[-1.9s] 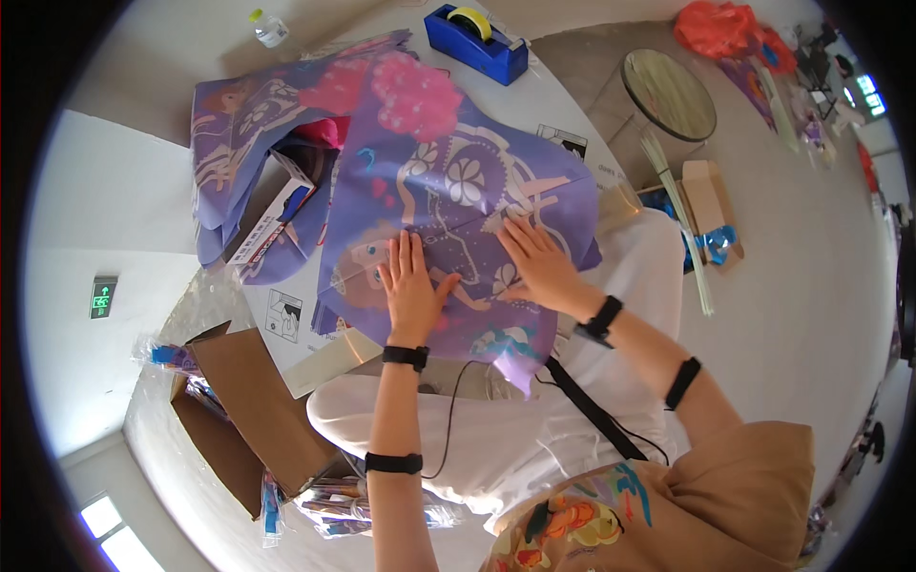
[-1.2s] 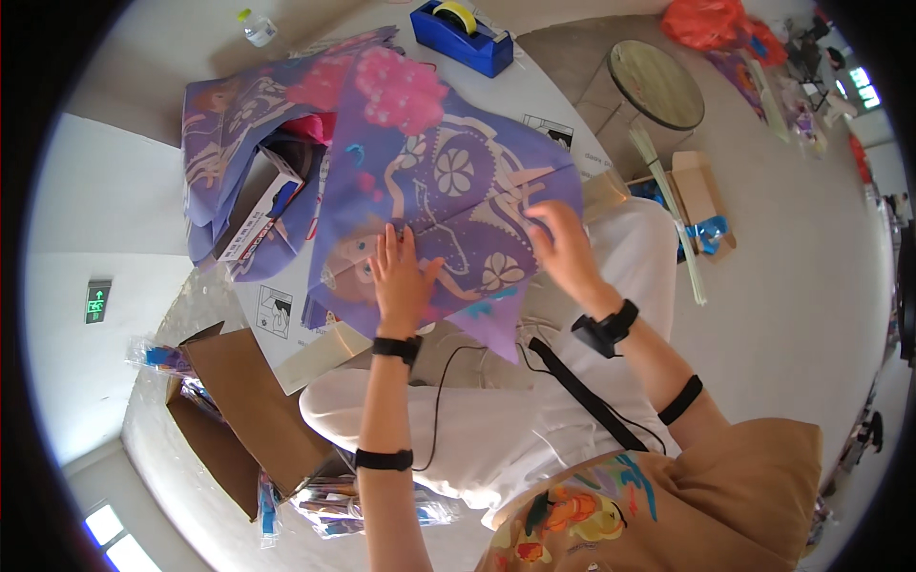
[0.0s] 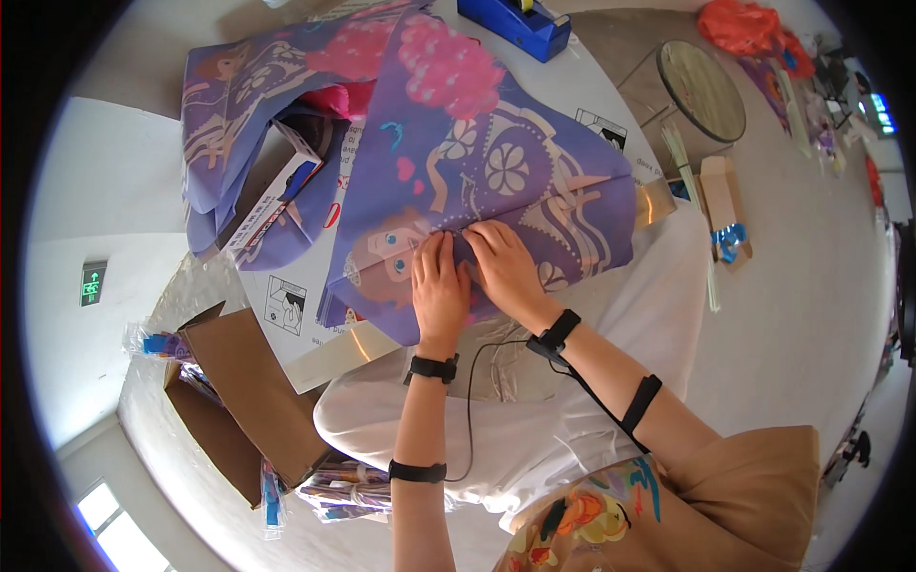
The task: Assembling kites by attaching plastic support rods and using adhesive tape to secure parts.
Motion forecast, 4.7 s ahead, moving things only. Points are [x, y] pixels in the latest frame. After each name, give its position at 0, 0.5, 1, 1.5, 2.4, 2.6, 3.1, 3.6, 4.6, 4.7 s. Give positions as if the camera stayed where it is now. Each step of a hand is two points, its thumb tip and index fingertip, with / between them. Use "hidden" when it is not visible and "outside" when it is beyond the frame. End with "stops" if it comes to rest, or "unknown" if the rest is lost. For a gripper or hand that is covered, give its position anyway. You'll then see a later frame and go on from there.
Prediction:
left hand: [459, 263]/[448, 234] [457, 270]/[428, 235] [405, 288]/[354, 271] [468, 264]/[454, 235] [470, 232]/[442, 202] [418, 234]/[377, 219] [344, 264]/[308, 261] [285, 304]/[261, 318] [358, 379]/[358, 374] [354, 381]/[352, 375]
right hand: [479, 257]/[470, 232] [504, 244]/[504, 218] [607, 199]/[615, 172] [500, 239]/[486, 215] [462, 210]/[456, 173] [474, 205]/[470, 166] [607, 140]/[616, 112] [606, 131]/[615, 106] [573, 327]/[567, 294] [561, 333]/[553, 302]

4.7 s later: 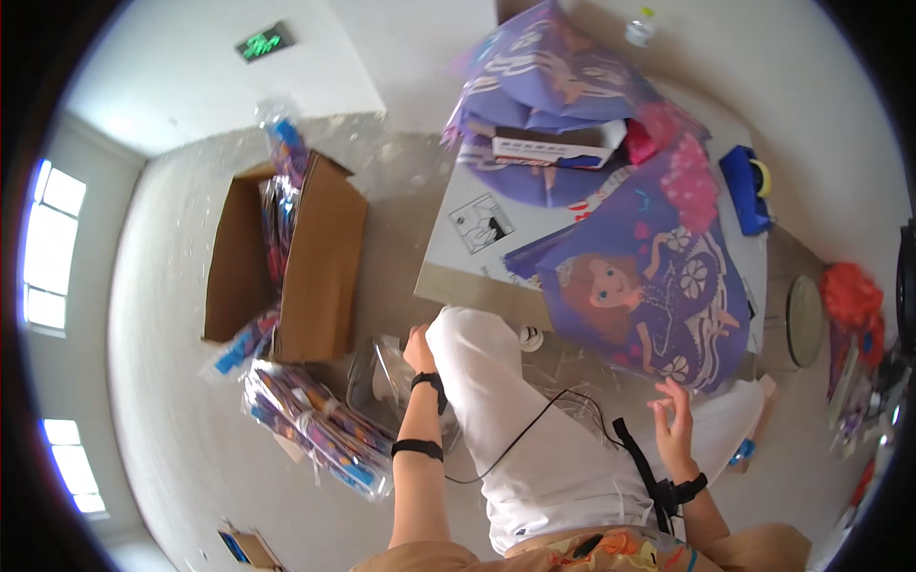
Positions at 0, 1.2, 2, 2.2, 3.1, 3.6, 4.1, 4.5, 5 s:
thin white plastic rod: hidden [695, 363] [679, 359] [680, 362] [673, 393] [671, 321] [636, 299] [638, 298] [647, 299]
left hand: [431, 329]/[431, 324] [530, 139]/[524, 135] [514, 140]/[507, 140] [611, 191]/[608, 193] [594, 332]/[597, 334] [529, 283]/[537, 284] [576, 308]/[568, 284] stops
right hand: [660, 404]/[671, 379] [719, 429]/[719, 419] [706, 423]/[707, 412] [709, 429]/[713, 416] [725, 433]/[726, 419] [698, 332]/[695, 320] [648, 305]/[648, 301] [653, 304]/[654, 301] [610, 295]/[612, 290]

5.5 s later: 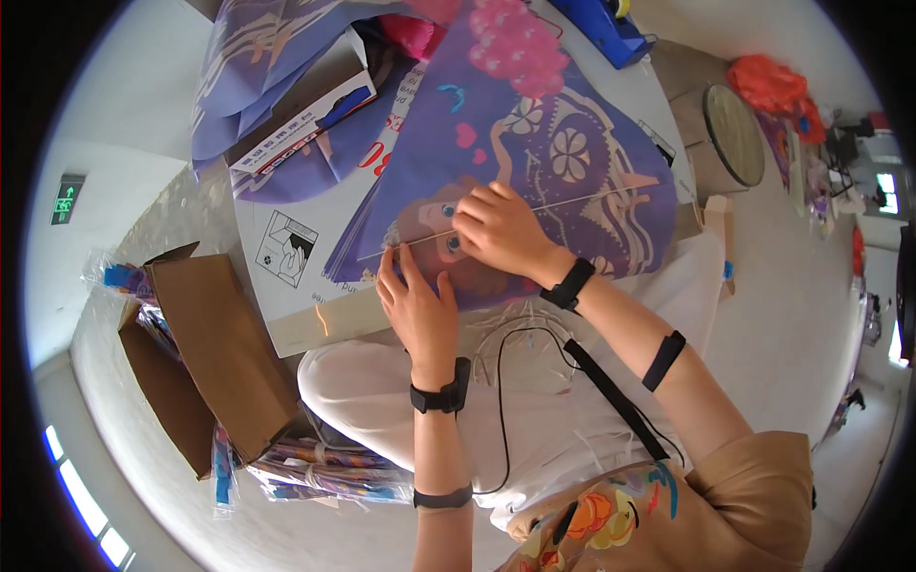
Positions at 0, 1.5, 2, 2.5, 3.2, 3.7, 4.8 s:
right hand: [469, 229]/[471, 227] [497, 218]/[500, 215] [493, 220]/[491, 220] [523, 191]/[526, 191] [560, 341]/[554, 338] [511, 228]/[509, 219] [513, 213]/[516, 212]

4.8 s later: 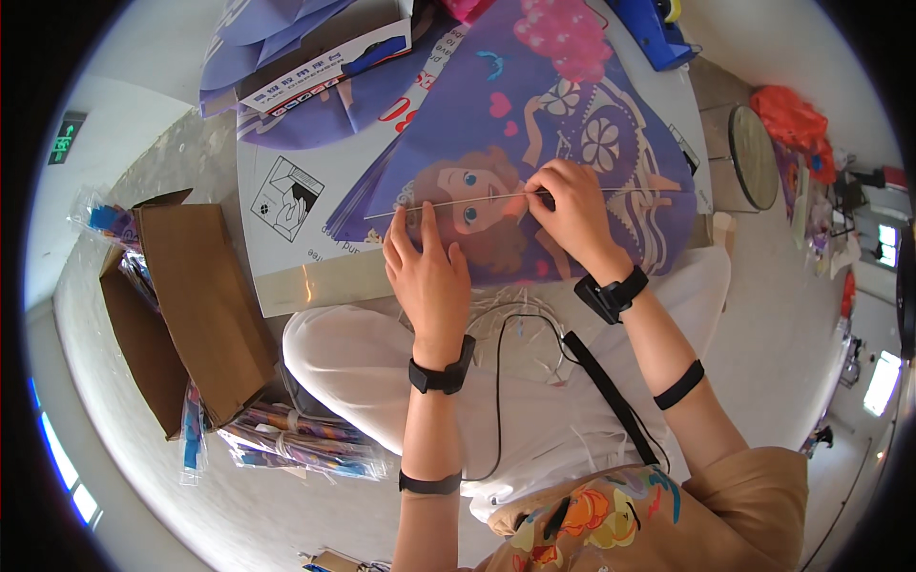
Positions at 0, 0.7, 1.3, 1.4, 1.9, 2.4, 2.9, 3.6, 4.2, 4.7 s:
long strip of clear tape: hidden hidden hidden hidden hidden hidden hidden [659, 31] [717, 130] [715, 174]
left hand: [450, 248]/[427, 205] [452, 247]/[426, 206] [444, 248]/[422, 208] [446, 248]/[423, 207] [443, 246]/[426, 205] [444, 247]/[423, 203] [653, 383]/[663, 312] [659, 64]/[662, 70] [649, 43]/[654, 56] [664, 41]/[659, 50]
right hand: [535, 194]/[538, 193] [571, 196]/[567, 183] [568, 194]/[567, 191] [569, 193]/[569, 191] [572, 194]/[571, 191] [573, 195]/[574, 189] [691, 158]/[704, 142] [658, 27]/[656, 39] [758, 206]/[749, 194] [744, 286]/[744, 294]

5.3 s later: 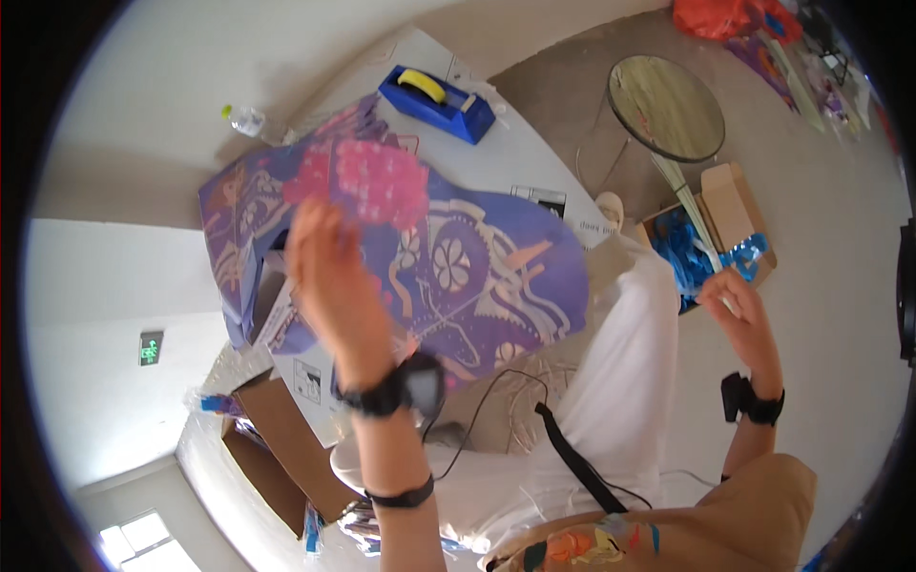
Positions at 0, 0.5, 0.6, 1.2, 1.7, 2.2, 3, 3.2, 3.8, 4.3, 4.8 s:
long strip of clear tape: [522, 243] [410, 350] [408, 343] [417, 336] [425, 332] [432, 327] [429, 330] [430, 329] [431, 330] [436, 326] [438, 325]
left hand: [324, 229]/[324, 210] [318, 426]/[312, 416] [324, 416]/[320, 403] [333, 397]/[336, 395] [335, 392]/[339, 395] [343, 389]/[347, 391] [349, 385]/[350, 388] stops
right hand: [705, 299]/[705, 296] [533, 285]/[533, 276] [533, 281]/[534, 272] [536, 261]/[535, 259] [528, 258]/[535, 257] [534, 253]/[540, 237] [538, 251]/[542, 235] [538, 250]/[541, 236] [533, 254]/[538, 238] [543, 250]/[555, 236] [386, 335]/[386, 328]

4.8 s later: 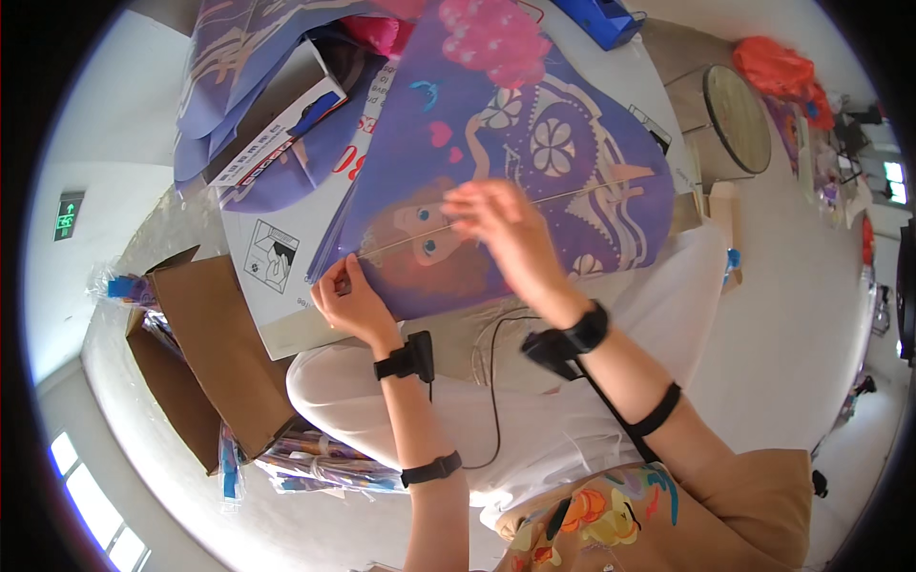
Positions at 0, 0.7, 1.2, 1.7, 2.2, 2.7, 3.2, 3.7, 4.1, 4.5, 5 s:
purple princess kite sheet: [507, 179] [507, 179] [507, 179] [496, 187] [501, 185] [498, 196] [508, 204] [504, 216] [508, 211] [507, 215] [532, 231]
thin white plastic rod: [507, 207] [507, 207] [507, 207] [494, 216] [504, 216] [502, 229] [504, 240] [508, 249] [511, 245] [508, 252] [532, 277]
long strip of clear tape: [504, 209] [506, 206] [495, 215] [489, 217] [503, 213] [503, 227] hidden hidden hidden hidden hidden
short piece of clear tape: hidden hidden hidden hidden [620, 4] [628, 25] [403, 248] [345, 301] [349, 282] [343, 296] hidden
left hand: [350, 257]/[347, 263] [352, 254]/[349, 261] [343, 262]/[321, 265] [350, 262]/[330, 272] [351, 272]/[351, 292] [345, 291]/[350, 294] [363, 300]/[344, 292] [341, 310]/[351, 291] [345, 298]/[357, 297] [349, 304]/[349, 301] [402, 362]/[390, 340]
right hand: [486, 191]/[471, 184] [684, 169]/[674, 157] [365, 247]/[356, 242] [571, 121]/[565, 108] [618, 4]/[622, 16] [634, 35]/[636, 47] [426, 256]/[422, 249] [353, 298]/[341, 267] [357, 293]/[359, 266] [361, 301]/[358, 291] [470, 345]/[472, 346]

